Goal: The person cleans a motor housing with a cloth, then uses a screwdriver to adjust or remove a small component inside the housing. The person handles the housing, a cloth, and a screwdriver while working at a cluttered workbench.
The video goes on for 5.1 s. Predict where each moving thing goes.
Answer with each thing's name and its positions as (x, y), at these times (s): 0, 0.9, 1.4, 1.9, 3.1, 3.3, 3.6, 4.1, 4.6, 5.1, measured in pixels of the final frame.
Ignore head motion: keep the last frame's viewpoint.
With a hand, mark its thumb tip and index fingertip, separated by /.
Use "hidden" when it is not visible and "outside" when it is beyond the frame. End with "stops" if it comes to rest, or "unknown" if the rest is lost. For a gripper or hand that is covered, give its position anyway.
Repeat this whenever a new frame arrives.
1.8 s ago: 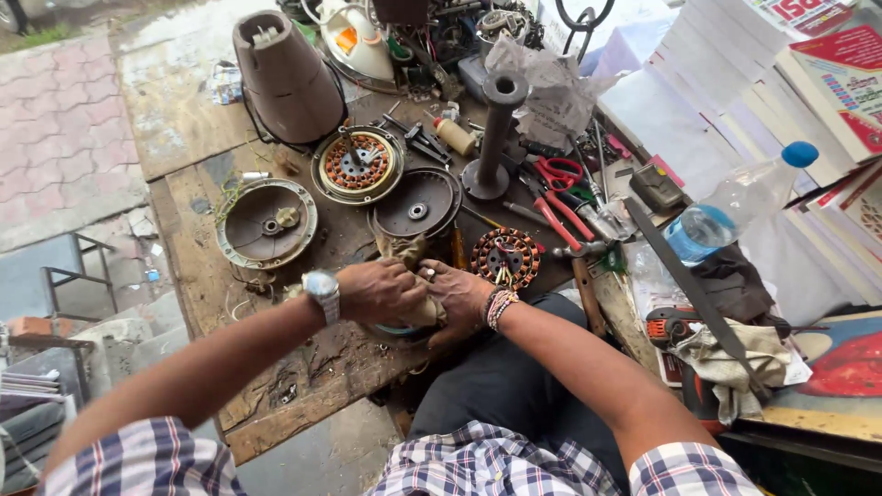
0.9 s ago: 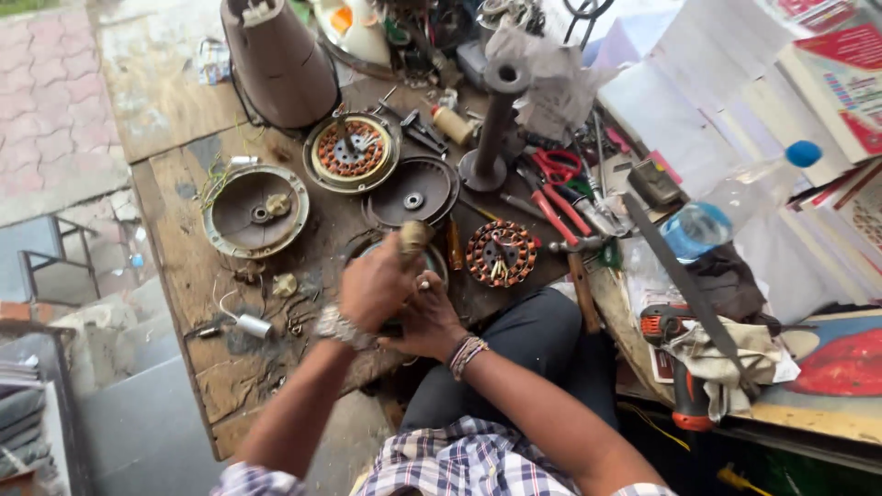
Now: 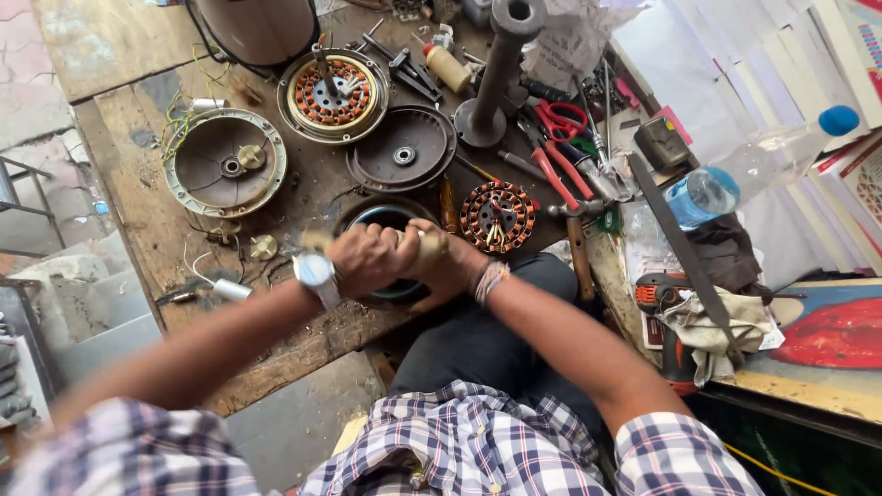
tan cloth rag: (426, 251) (405, 292) (416, 240) (424, 285) (425, 236) (419, 239) (399, 239) (376, 226) (307, 270) (292, 279)
round motor housing with blue ring: (386, 248) (385, 274) (390, 267) (393, 269) (398, 255) (400, 257) (397, 267) (408, 244) (397, 265) (397, 265)
left hand: (399, 251)/(405, 229) (399, 278)/(410, 258) (421, 247)/(400, 227) (412, 277)/(420, 255) (414, 233)/(403, 229) (423, 242)/(401, 227) (393, 283)/(419, 263) (382, 227)/(362, 221) (316, 257)/(283, 257) (409, 297)/(376, 286)
right hand: (411, 316)/(390, 269) (426, 318)/(400, 271) (401, 318)/(397, 266) (427, 325)/(403, 279) (408, 296)/(398, 256) (396, 308)/(398, 260) (433, 310)/(409, 266) (383, 307)/(390, 279) (419, 303)/(421, 286) (441, 298)/(443, 284)

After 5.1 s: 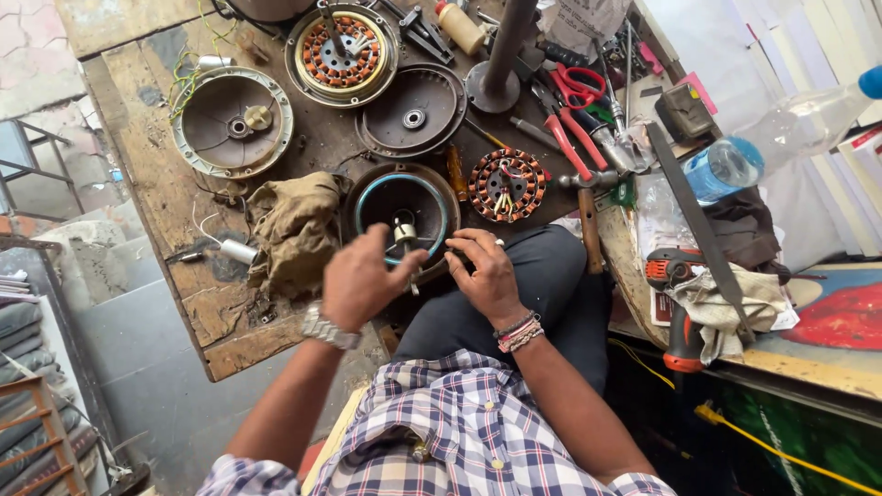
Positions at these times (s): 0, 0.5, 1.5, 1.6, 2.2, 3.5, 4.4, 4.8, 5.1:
tan cloth rag: (295, 234) (295, 234) (295, 234) (295, 234) (312, 229) (538, 259) (573, 201) (582, 170) (642, 246)
round motor housing with blue ring: (400, 220) (400, 220) (400, 220) (400, 220) (400, 220) (408, 222) (351, 200) (336, 203) (407, 217)
metal puller tool with T-handle: (404, 237) (410, 246) (380, 192) (369, 185) (330, 151) stops
left hand: (414, 254)/(379, 242) (426, 270)/(420, 287) (385, 209)/(387, 204) (375, 201)/(376, 199) (331, 195)/(309, 182) (427, 281)/(425, 250) (289, 215)/(321, 200) (256, 203)/(281, 188) (414, 233)/(388, 223)
right hand: (448, 257)/(450, 242) (450, 253)/(451, 246) (447, 256)/(449, 249) (446, 257)/(448, 249) (448, 255)/(449, 249) (527, 276)/(540, 249) (492, 281)/(520, 225) (610, 232)/(610, 191) (668, 272)/(694, 247)

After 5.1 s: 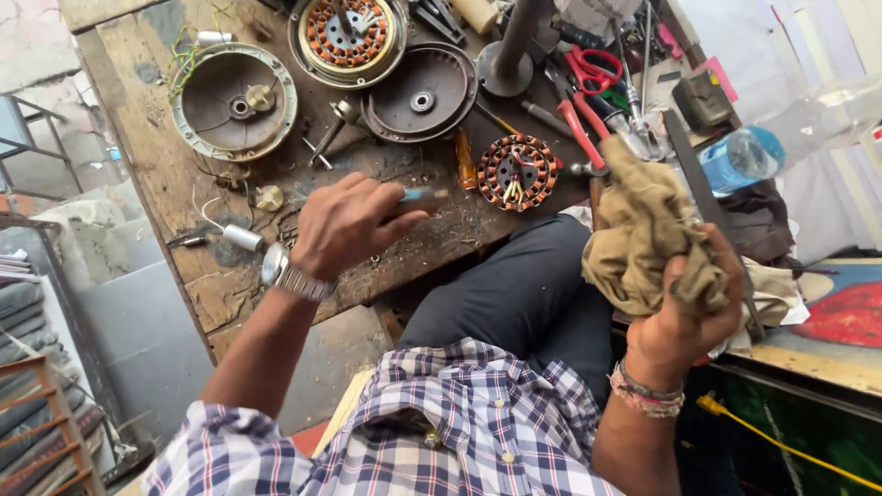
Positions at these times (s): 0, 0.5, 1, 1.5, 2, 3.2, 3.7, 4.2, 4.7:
tan cloth rag: (648, 234) (496, 328) (462, 368) (467, 359) stops
round motor housing with blue ring: (407, 201) (403, 211) (453, 276) (481, 262) (473, 265) stops
left hand: (413, 218)/(386, 208) (437, 250)/(402, 224) (369, 197)/(363, 191) (399, 189)/(394, 188) (318, 190)/(317, 190) (371, 271)/(367, 260) (359, 256)/(353, 257) (377, 260)/(371, 261) (331, 231)/(325, 239)
right hand: (674, 261)/(703, 235) (516, 309)/(506, 272) (503, 303)/(470, 299) (524, 301)/(487, 294) (515, 302)/(481, 297) stops

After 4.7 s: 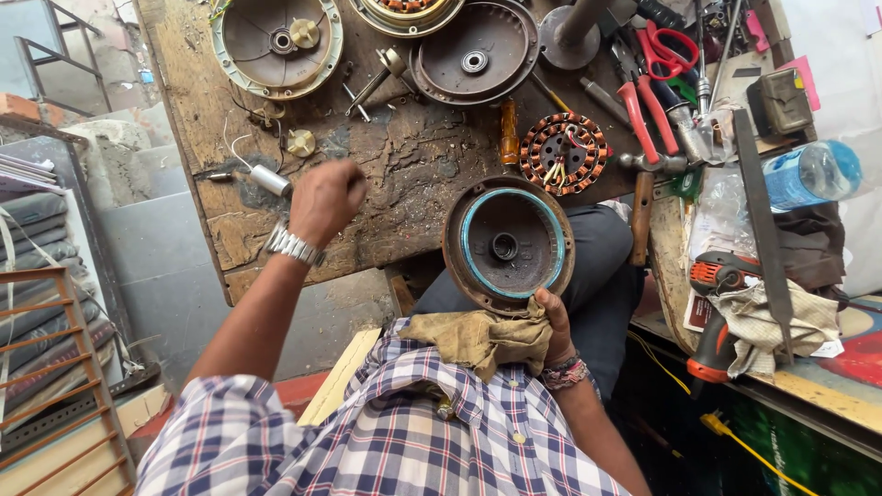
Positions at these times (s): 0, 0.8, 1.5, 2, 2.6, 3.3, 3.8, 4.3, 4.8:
tan cloth rag: (482, 339) (466, 325) (559, 243) (527, 256) (507, 240) (451, 230) (453, 269) (470, 215) (440, 248)
round motor housing with blue ring: (509, 245) (475, 224) (438, 160) (461, 166) (431, 163) (482, 176) (491, 179) (506, 161) (499, 150)
left hand: (362, 183)/(355, 190) (436, 214)/(436, 209) (451, 220)/(437, 171) (488, 238)/(520, 235) (394, 155)/(369, 144) (469, 145)/(451, 141) (475, 163)/(467, 143) (486, 157)/(477, 147) (495, 147)/(478, 144)
right hand: (542, 291)/(504, 281) (503, 267)/(484, 255) (596, 286)/(583, 231) (504, 296)/(496, 265) (506, 266)/(505, 229) (454, 227)/(436, 202) (439, 238)/(429, 216) (464, 234)/(450, 206) (453, 256)/(464, 223)

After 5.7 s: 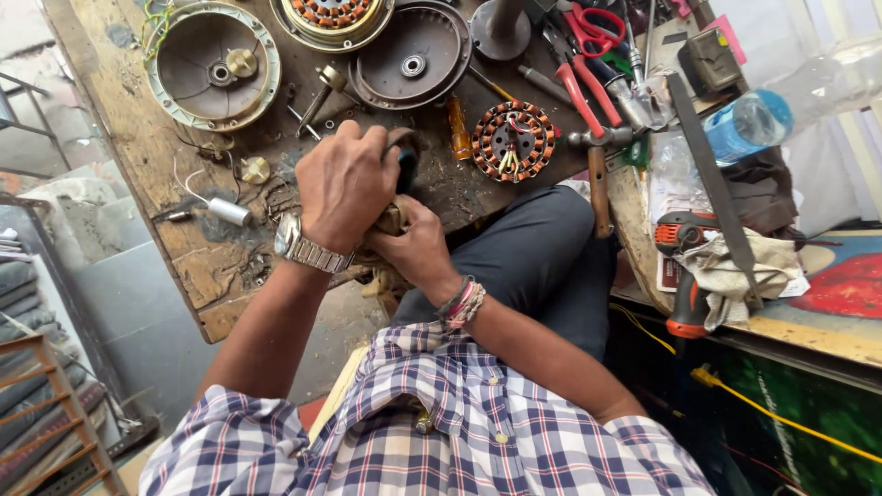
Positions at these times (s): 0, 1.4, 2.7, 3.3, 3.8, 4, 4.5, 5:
tan cloth rag: (386, 241) (447, 259) (794, 254) stops
round motor housing with blue ring: (400, 163) (395, 173) (402, 191) (404, 191) (403, 194) (405, 197) (384, 197) (403, 194)
wooden-handled hammer: (598, 172) (598, 172) (598, 172) (605, 167) (615, 163) (622, 176) stops
left hand: (399, 148)/(379, 148) (400, 135)/(384, 139) (393, 153)/(388, 109) (399, 149)/(394, 111) (394, 151)/(392, 118) (396, 147)/(393, 114) (331, 159)/(327, 139) (366, 191)/(349, 161)
right hand: (369, 242)/(381, 232) (459, 244)/(440, 243) (668, 186)/(679, 168) (602, 201)/(626, 182) (603, 188)/(609, 179) (567, 189)/(572, 182) (561, 190)/(565, 183) (567, 191)/(572, 183)

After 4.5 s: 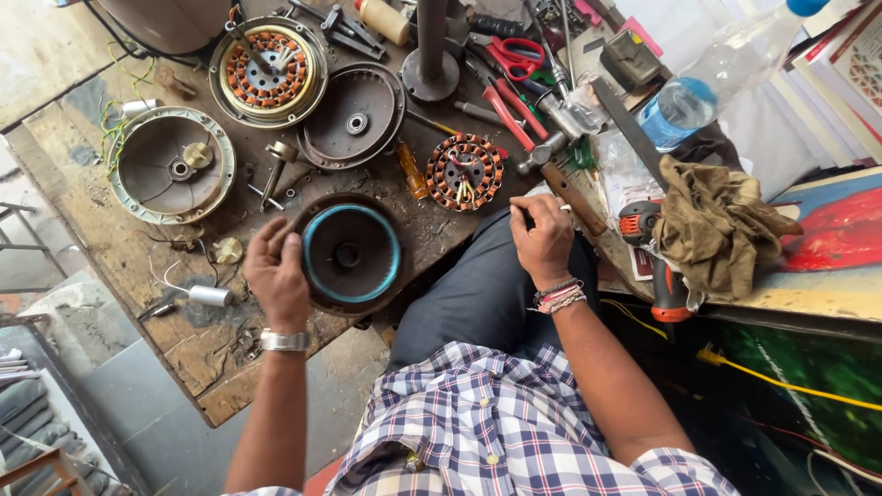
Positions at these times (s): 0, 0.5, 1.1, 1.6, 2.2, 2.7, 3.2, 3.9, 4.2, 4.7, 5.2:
round motor housing with blue ring: (349, 255) (367, 247) stops
wooden-handled hammer: (561, 185) (561, 185) (559, 184) (625, 181) (621, 159) stops
small clear plastic packet: (584, 110) (584, 110) (584, 110) (584, 110) (584, 110) (596, 96) (606, 54) (610, 71) stops
red-handled pliers: (509, 109) (509, 109) (509, 109) (509, 109) (509, 109) (509, 109) (509, 109) (506, 113) (510, 96) (500, 98) (485, 102)
red-handled scissors: (515, 56) (515, 56) (515, 56) (515, 56) (515, 56) (515, 56) (515, 56) (515, 56) (515, 56) (515, 56) (515, 2)
left hand: (292, 231)/(284, 213) (332, 251)/(310, 228) (377, 295)/(330, 261) stops
right hand: (512, 208)/(513, 201) (518, 208)/(520, 200) (565, 208)/(565, 179) (636, 217)/(632, 194) (588, 184)/(597, 163) (600, 99)/(607, 83) (622, 71)/(637, 58) (516, 159)/(524, 140) (530, 135)/(536, 120) (529, 119)/(524, 105) (489, 78)/(498, 59)

